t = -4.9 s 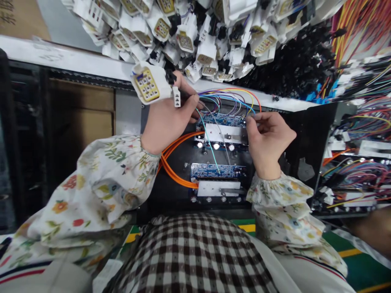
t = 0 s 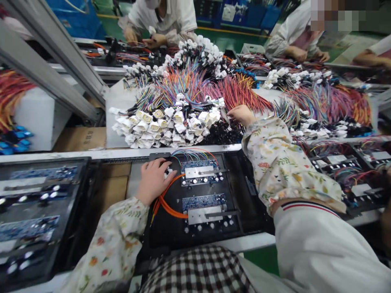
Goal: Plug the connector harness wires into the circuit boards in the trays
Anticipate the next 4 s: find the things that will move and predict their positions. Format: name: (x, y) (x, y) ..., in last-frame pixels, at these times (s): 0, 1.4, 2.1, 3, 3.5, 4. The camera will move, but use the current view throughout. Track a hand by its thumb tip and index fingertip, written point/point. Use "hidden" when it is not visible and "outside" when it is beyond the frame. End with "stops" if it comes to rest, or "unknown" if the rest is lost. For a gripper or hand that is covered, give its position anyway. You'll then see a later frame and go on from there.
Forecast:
wire harness with large and small white connectors: (172, 165) (185, 153) stops
wire harness with black connectors: hidden (169, 215) (166, 165) (163, 155) (165, 158) (160, 156)
right hand: (223, 108)/(225, 105) (200, 212)/(198, 211) (192, 173)/(189, 172) (193, 163)/(196, 163) (192, 163)/(194, 165) (214, 160)/(215, 161)

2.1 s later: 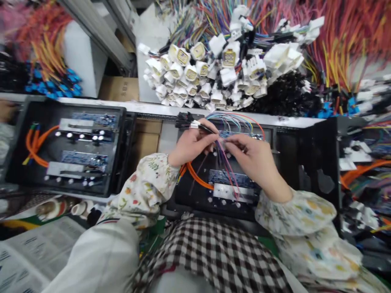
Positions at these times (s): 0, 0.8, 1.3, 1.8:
wire harness with black connectors: (200, 127) (196, 114) (198, 120) (193, 116)
left hand: (223, 136)/(216, 136) (208, 116)/(205, 128) (212, 118)/(210, 127) (211, 116)/(208, 124)
right hand: (232, 145)/(227, 143) (234, 133)/(237, 133) (230, 132)/(232, 135) (265, 134)/(265, 135)

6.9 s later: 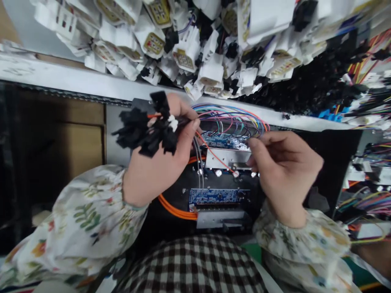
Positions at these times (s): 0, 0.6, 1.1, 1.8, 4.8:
wire harness with black connectors: (175, 124) (167, 126) (167, 133) (162, 131) (179, 128)
right hand: (252, 144)/(254, 146) (232, 142)/(232, 145) (229, 152)/(237, 146) (232, 143)/(232, 144) (224, 141)/(226, 145)

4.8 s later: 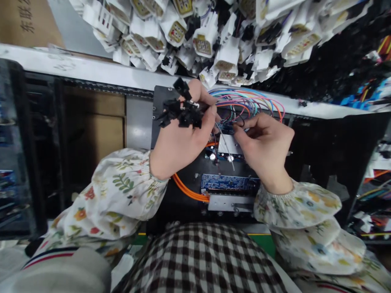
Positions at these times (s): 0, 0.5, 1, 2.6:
wire harness with black connectors: (195, 110) (198, 111) (203, 113) (210, 127)
black tray with two circuit boards: (219, 164) (219, 164) (219, 164) (214, 182)
right hand: (236, 126)/(238, 131) (246, 138)/(247, 141) (238, 126)/(236, 127) (285, 242)/(277, 239)

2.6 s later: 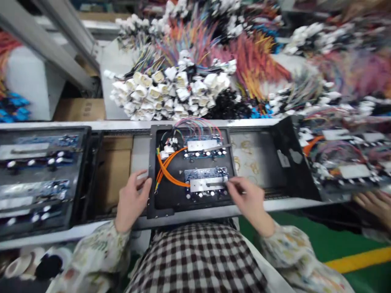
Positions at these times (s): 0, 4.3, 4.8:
black tray with two circuit boards: hidden (188, 170) (209, 172)
right hand: (230, 185)/(225, 184) (222, 170)/(225, 163) (243, 168)/(244, 164)

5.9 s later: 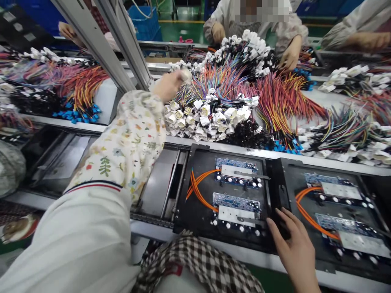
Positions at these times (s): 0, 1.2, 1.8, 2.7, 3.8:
wire harness with white and yellow connector: (185, 77) (204, 149) (198, 147) (199, 150) (199, 152)
left hand: (190, 79)/(190, 74) (214, 160)/(211, 157) (211, 148)/(209, 150) (209, 149)/(204, 150) (211, 149)/(204, 151)
right hand: (271, 221)/(276, 212) (220, 175)/(222, 177) (236, 158)/(238, 160) (222, 161)/(224, 161) (221, 162)/(221, 163)

